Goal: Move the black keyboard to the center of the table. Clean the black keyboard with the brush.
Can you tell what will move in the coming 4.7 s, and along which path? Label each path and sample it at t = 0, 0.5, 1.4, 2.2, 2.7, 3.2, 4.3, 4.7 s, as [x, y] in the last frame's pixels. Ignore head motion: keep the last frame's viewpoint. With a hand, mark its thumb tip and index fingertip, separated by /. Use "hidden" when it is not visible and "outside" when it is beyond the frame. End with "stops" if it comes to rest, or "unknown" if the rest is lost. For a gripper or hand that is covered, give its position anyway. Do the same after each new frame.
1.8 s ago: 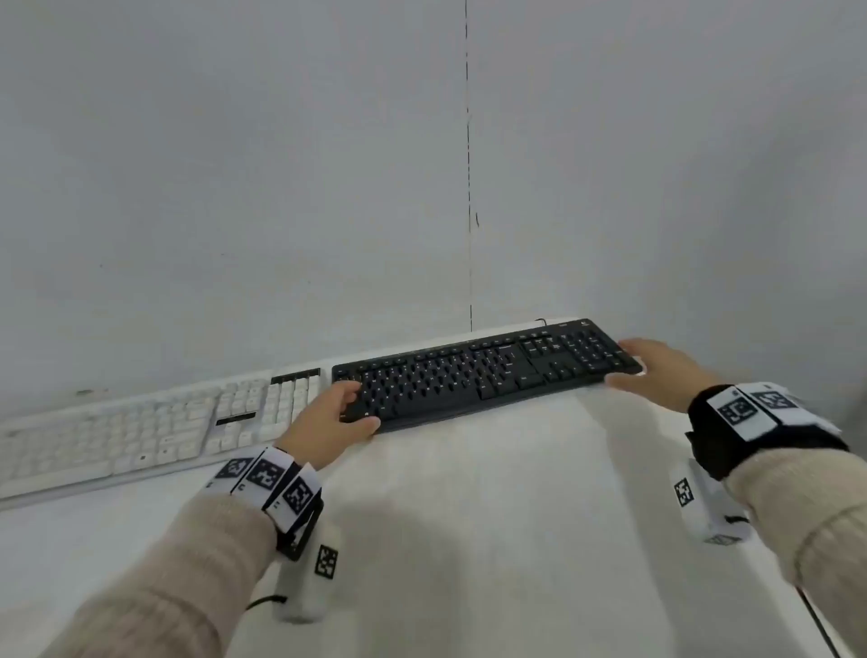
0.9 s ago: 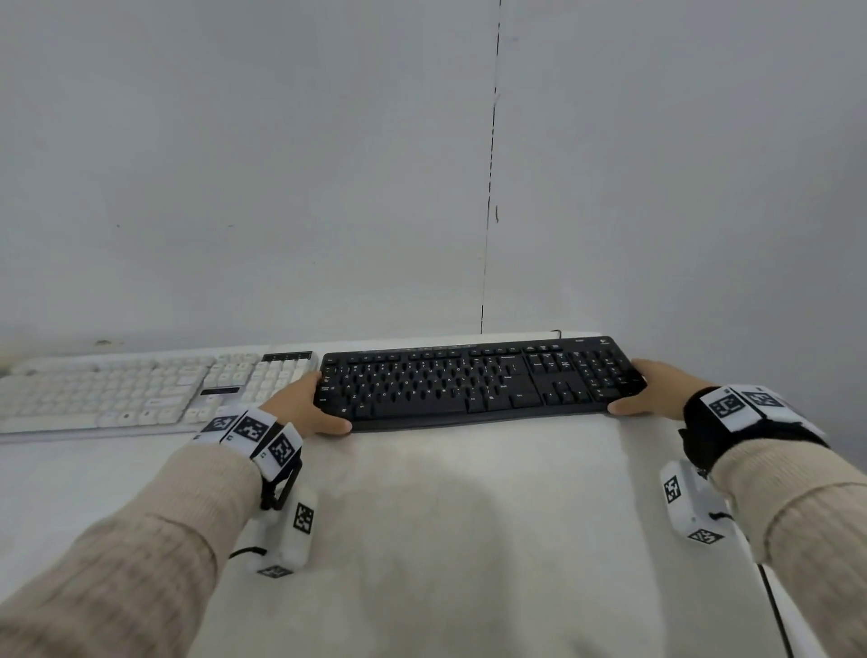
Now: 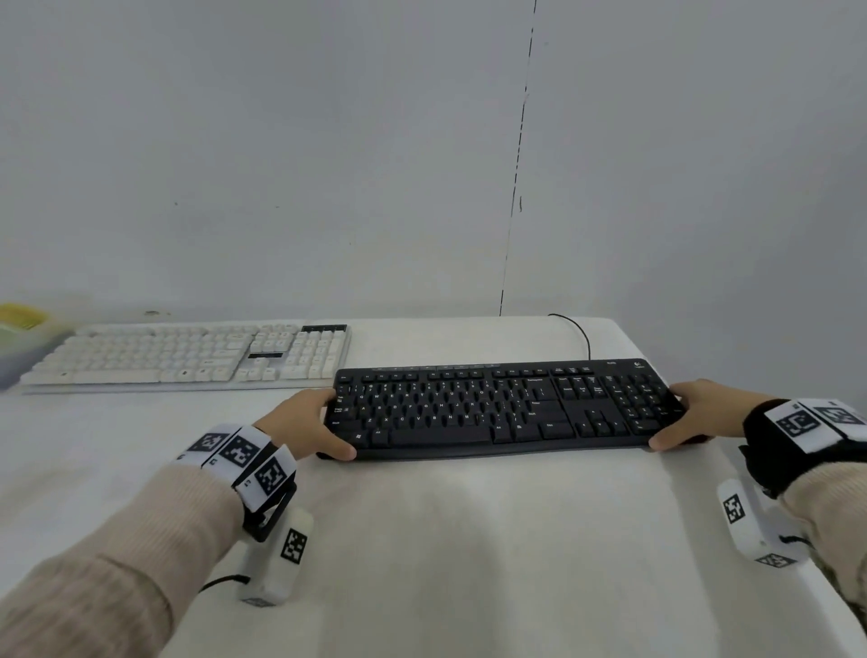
black keyboard: [501, 408] [473, 446] [358, 451] [372, 452] stops
clear plastic container: [19, 347] [19, 347] [19, 347] [19, 347] [19, 347] [19, 347] outside outside
left hand: [354, 459]/[350, 412] [295, 509]/[293, 427] [150, 521]/[172, 435] [119, 474]/[132, 419] outside outside outside outside

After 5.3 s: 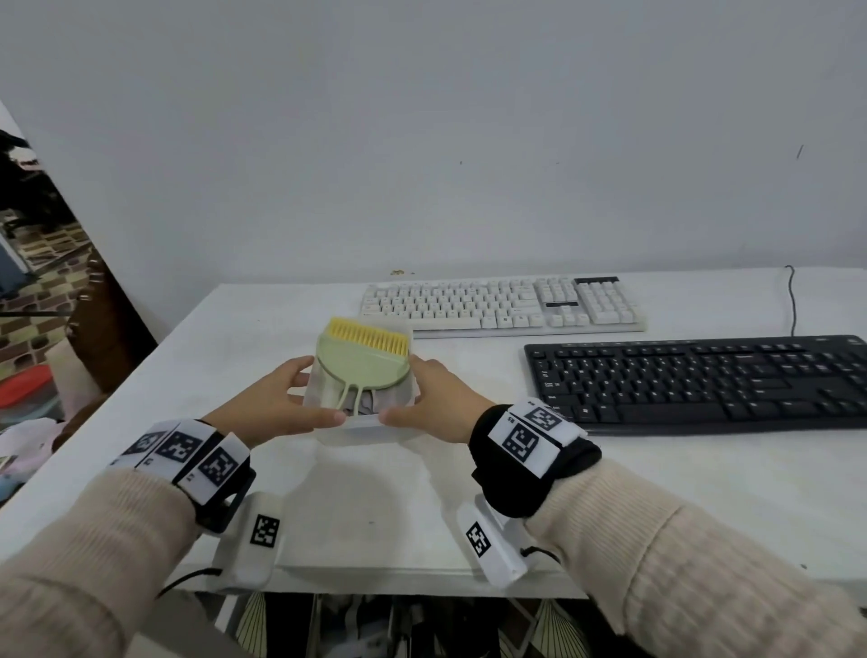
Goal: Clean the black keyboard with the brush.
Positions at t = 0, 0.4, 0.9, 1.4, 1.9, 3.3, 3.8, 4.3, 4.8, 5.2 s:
black keyboard: [725, 385] [725, 385] [725, 385] [725, 385] [725, 385] [686, 391] [678, 393] [676, 381] stops
clear plastic container: [362, 385] [402, 386] [401, 381] [405, 381] [413, 367] stops
green brush with yellow bristles: [363, 357] [363, 357] [398, 345] [405, 316] [532, 302] [840, 334] [837, 324] [830, 318] [851, 310] outside
left hand: [348, 429]/[323, 358] [391, 421]/[363, 350] [392, 414]/[375, 341] [403, 422]/[387, 325] [496, 368]/[474, 295] [638, 437]/[541, 373] [606, 440]/[537, 380] [606, 433]/[533, 359] [574, 432]/[536, 343] [579, 442]/[518, 343]
right hand: [375, 415]/[393, 369] [423, 393]/[442, 353] [414, 393]/[377, 381] [419, 334]/[407, 324] [548, 296]/[557, 278] [862, 305]/[852, 294] [846, 304]/[856, 293] [837, 296]/[841, 284] [864, 290]/[857, 272] outside

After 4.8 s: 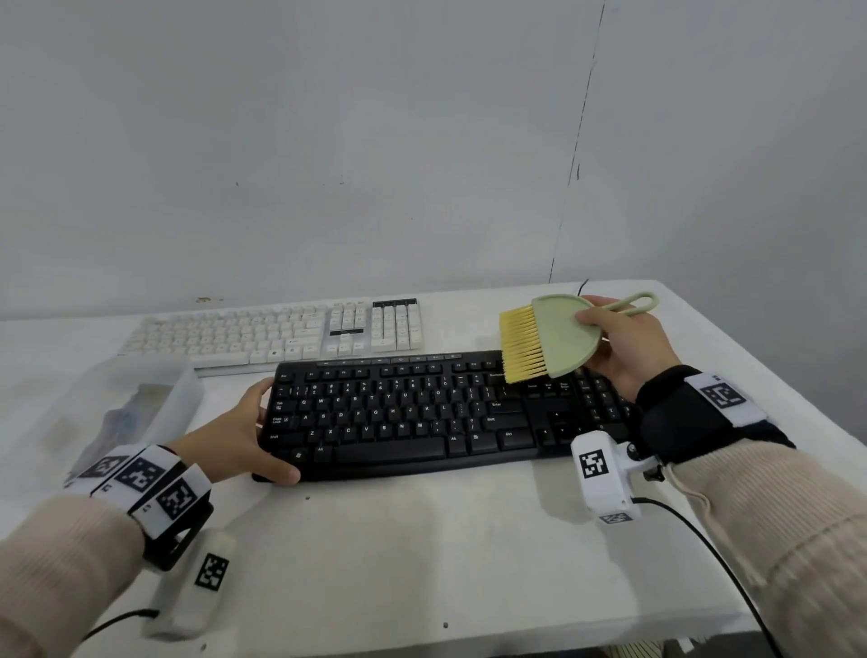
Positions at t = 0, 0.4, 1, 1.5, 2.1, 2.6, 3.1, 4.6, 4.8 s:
black keyboard: [444, 412] [434, 412] [420, 411] stops
green brush with yellow bristles: [558, 336] [597, 336] [664, 347] [657, 339] [659, 371] [664, 390] [660, 385] [617, 338] [617, 375]
left hand: [292, 482]/[284, 381] [270, 499]/[260, 382] [256, 503]/[247, 385] [255, 500]/[254, 379] [257, 498]/[254, 377] [257, 499]/[254, 374] [258, 521]/[256, 378] [252, 494]/[244, 384] [252, 498]/[246, 384]
right hand: [576, 315]/[576, 296] [615, 320]/[616, 300] [684, 324]/[688, 307] [673, 314]/[664, 289] [679, 337]/[663, 318] [677, 354]/[657, 337] [673, 355]/[653, 331] [633, 311]/[617, 278] [627, 345]/[607, 317]

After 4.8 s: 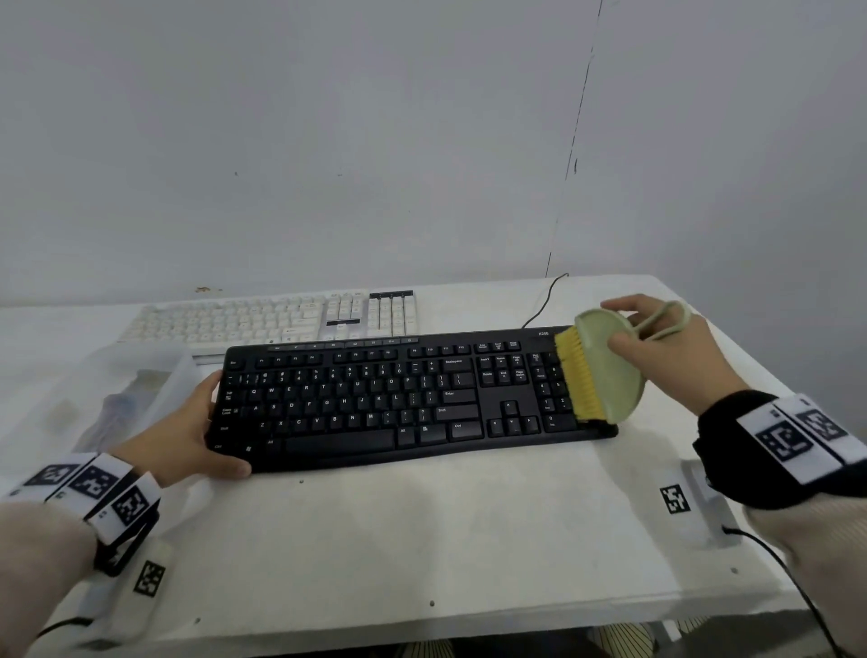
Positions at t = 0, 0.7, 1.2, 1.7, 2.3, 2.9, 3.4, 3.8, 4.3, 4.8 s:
green brush with yellow bristles: [606, 365] [576, 344] [574, 350] [576, 348] [553, 328] [554, 341] [559, 357] [553, 350] [544, 373] [547, 372]
right hand: [616, 336]/[596, 308] [589, 313]/[573, 287] [581, 314]/[565, 290] [584, 314]/[568, 289] [565, 303]/[549, 267] [564, 318]/[548, 286] [566, 329]/[550, 301] [561, 317]/[547, 290] [548, 331]/[536, 312] [551, 329]/[539, 312]

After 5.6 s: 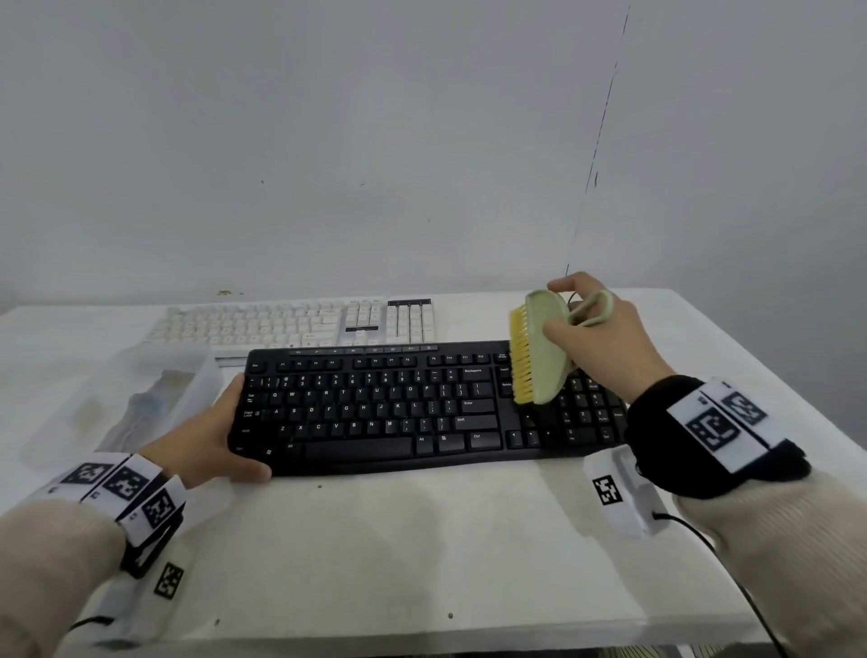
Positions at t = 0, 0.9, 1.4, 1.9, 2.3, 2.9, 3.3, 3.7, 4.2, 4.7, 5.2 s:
green brush with yellow bristles: [543, 347] [554, 411] [549, 424] [515, 360] [531, 376] [527, 362] [544, 423] [491, 363] [496, 361] [497, 372] [486, 374]
right hand: [552, 321]/[541, 291] [550, 369]/[539, 354] [549, 387]/[538, 371] [521, 330]/[512, 301] [540, 341]/[527, 315] [538, 334]/[524, 305] [540, 381]/[527, 366] [500, 335]/[489, 304] [508, 334]/[500, 303] [506, 342]/[499, 314] [495, 339]/[485, 313]

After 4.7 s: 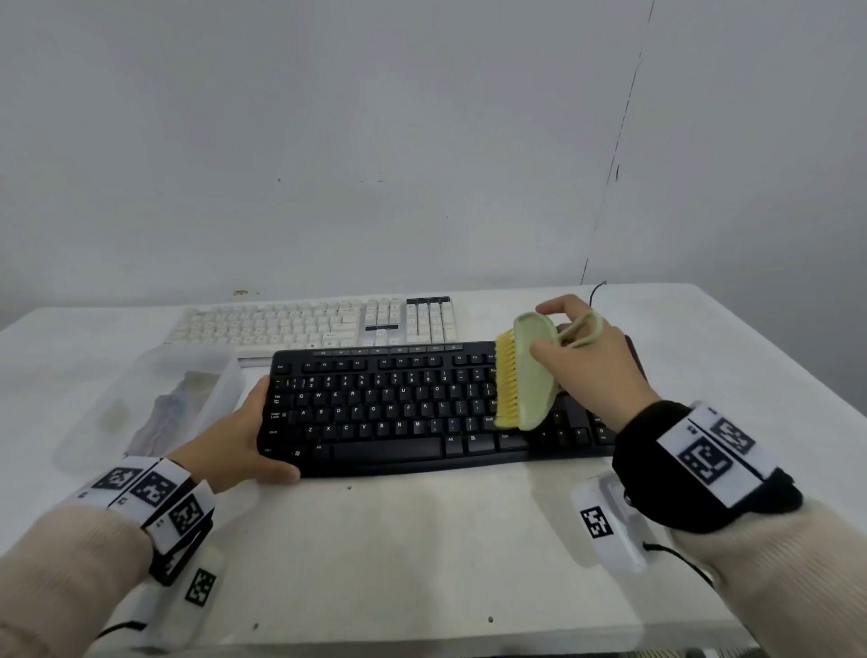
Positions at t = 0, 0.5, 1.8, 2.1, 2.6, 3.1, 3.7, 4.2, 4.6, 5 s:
green brush with yellow bristles: [530, 372] [519, 374] [517, 411] [511, 380] [502, 392] [495, 371] [481, 358] [475, 374] [484, 403] [484, 429]
right hand: [539, 341]/[531, 312] [529, 338]/[517, 311] [520, 379]/[511, 360] [525, 351]/[510, 317] [502, 351]/[491, 328] [501, 336]/[493, 310] [490, 330]/[480, 294] [480, 341]/[469, 312] [486, 365]/[473, 339] [475, 387]/[473, 369]

